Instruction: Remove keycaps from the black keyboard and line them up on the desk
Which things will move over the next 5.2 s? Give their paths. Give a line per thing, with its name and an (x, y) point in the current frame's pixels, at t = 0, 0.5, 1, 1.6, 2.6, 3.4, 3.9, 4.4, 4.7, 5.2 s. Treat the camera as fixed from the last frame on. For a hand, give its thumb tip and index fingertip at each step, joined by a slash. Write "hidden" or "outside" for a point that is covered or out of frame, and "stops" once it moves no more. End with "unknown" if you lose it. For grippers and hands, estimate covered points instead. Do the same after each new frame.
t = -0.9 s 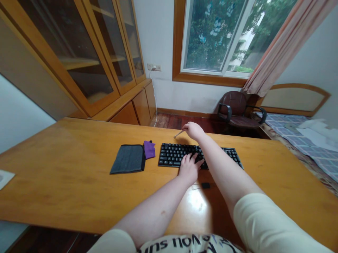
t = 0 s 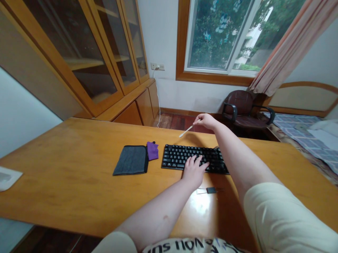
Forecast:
long thin cleaning brush: (187, 130) (189, 139) (189, 130) (202, 140) (177, 139) (170, 142) (170, 139) (236, 136) (259, 167) (253, 171)
right hand: (193, 125)/(195, 124) (192, 133)/(192, 131) (191, 125)/(191, 123) (201, 133)/(201, 131) (182, 131)/(183, 130) (170, 140)/(172, 140) (172, 137)/(174, 138) (245, 142)/(242, 144) (271, 177)/(268, 181) (258, 176)/(254, 182)

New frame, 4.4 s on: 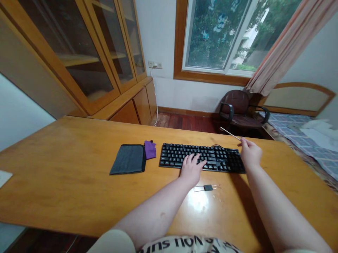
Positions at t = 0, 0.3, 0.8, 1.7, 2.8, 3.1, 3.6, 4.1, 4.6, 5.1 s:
long thin cleaning brush: (232, 135) (253, 165) (248, 169) (245, 164) (244, 166) (245, 170) (252, 173) (247, 177) (242, 181) (253, 179)
right hand: (241, 140)/(238, 142) (265, 174)/(262, 178) (252, 174)/(249, 179) (249, 174)/(247, 168) (251, 177)/(249, 171) (250, 181)/(248, 176) (258, 184)/(255, 178) unknown

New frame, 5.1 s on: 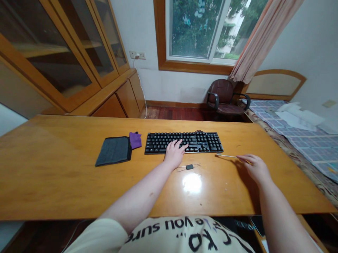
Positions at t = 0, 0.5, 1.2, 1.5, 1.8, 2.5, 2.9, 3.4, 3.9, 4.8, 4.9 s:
black keyboard: (183, 143) (183, 143) (183, 143) (183, 143) (183, 143) (184, 143) (187, 145) (196, 152) stops
long thin cleaning brush: (230, 157) (222, 153) (252, 151) (239, 152) (240, 153) (245, 159) stops
left hand: (184, 152)/(187, 145) (184, 152)/(187, 145) (183, 152)/(187, 146) (183, 153)/(188, 146) (182, 152)/(186, 147) (152, 145)/(148, 138) (155, 147)/(152, 140) (164, 155)/(160, 145) (161, 153)/(158, 145) stops
right hand: (241, 160)/(236, 158) (232, 155)/(228, 154) (258, 158)/(257, 159) (245, 158)/(245, 158) (244, 158)/(244, 159) (221, 142)/(223, 138) (219, 141)/(223, 138) (232, 149)/(232, 145) (209, 165)/(206, 163) (193, 174)/(191, 172) (194, 174)/(191, 171)

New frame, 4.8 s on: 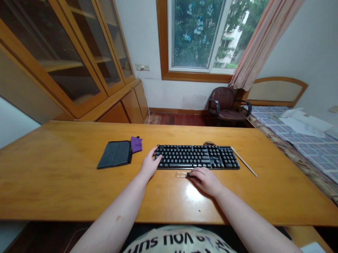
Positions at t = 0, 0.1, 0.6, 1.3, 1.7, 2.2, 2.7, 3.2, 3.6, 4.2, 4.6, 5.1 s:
black wire keycap puller: (189, 175) (190, 173) (196, 167) (164, 133) (166, 134) (167, 140) (166, 141) (165, 143) (164, 146) (164, 143) (166, 141) (167, 140)
left hand: (161, 156)/(158, 147) (162, 157)/(159, 147) (162, 156)/(160, 148) (162, 150)/(161, 143) (164, 151)/(163, 143) (164, 152)/(163, 143) (164, 152)/(164, 145) (164, 152)/(165, 146) (163, 150)/(165, 147) (163, 149)/(165, 147) (163, 149)/(165, 145) (161, 147)/(162, 142)
right hand: (192, 179)/(189, 176) (193, 178)/(190, 176) (200, 172)/(197, 170) (166, 132)/(167, 131) (167, 134)/(168, 134) (166, 136)/(167, 140) (164, 138)/(164, 141) (162, 140)/(162, 143) (162, 149)/(161, 149) (161, 145)/(163, 148) (163, 143)/(163, 146) (164, 141)/(162, 143)

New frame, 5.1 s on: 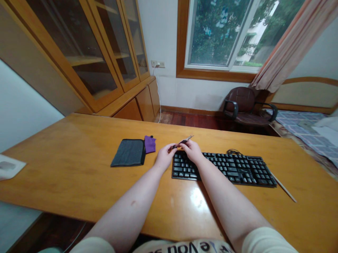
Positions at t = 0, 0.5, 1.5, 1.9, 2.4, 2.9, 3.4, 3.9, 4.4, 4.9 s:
black wire keycap puller: (183, 142) (183, 143) (185, 142) (183, 144) (182, 147) (182, 147) (188, 142) (184, 145) (196, 137) (197, 136)
black keycap: (172, 148) (172, 149) (176, 147) (174, 147) (174, 148) (174, 149) (173, 146) (177, 148) (175, 132) (178, 128)
left hand: (176, 149)/(178, 145) (177, 150)/(176, 146) (177, 150)/(177, 145) (178, 149)/(176, 144) (174, 146)/(172, 146) (174, 148)/(168, 148) (173, 146)/(169, 144) (179, 151)/(178, 146) (175, 136)/(175, 133) (178, 130)/(177, 128)
right hand: (180, 144)/(178, 146) (179, 146)/(175, 147) (182, 144)/(178, 145) (179, 146)/(176, 147) (179, 148)/(175, 148) (179, 150)/(175, 151) (184, 144)/(181, 142) (181, 147)/(179, 148) (193, 137)/(191, 138) (194, 137)/(193, 138)

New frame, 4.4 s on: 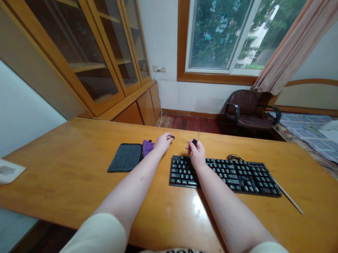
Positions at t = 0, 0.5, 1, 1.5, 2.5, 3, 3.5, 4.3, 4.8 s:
black wire keycap puller: (194, 142) (196, 142) (195, 142) (189, 140) (184, 153) (186, 150) (188, 149) (185, 151) (187, 149)
left hand: (174, 141)/(174, 138) (177, 135)/(177, 132) (177, 134)/(175, 128) (182, 159)/(182, 153) (184, 159)/(185, 156) (184, 158)/(185, 156) stops
right hand: (191, 142)/(190, 143) (192, 142)/(191, 143) (191, 142)/(190, 143) (186, 143)/(185, 140) (183, 155)/(182, 156) (184, 152)/(185, 155) (185, 151)/(185, 154) (183, 154)/(184, 156) (185, 151)/(186, 155)

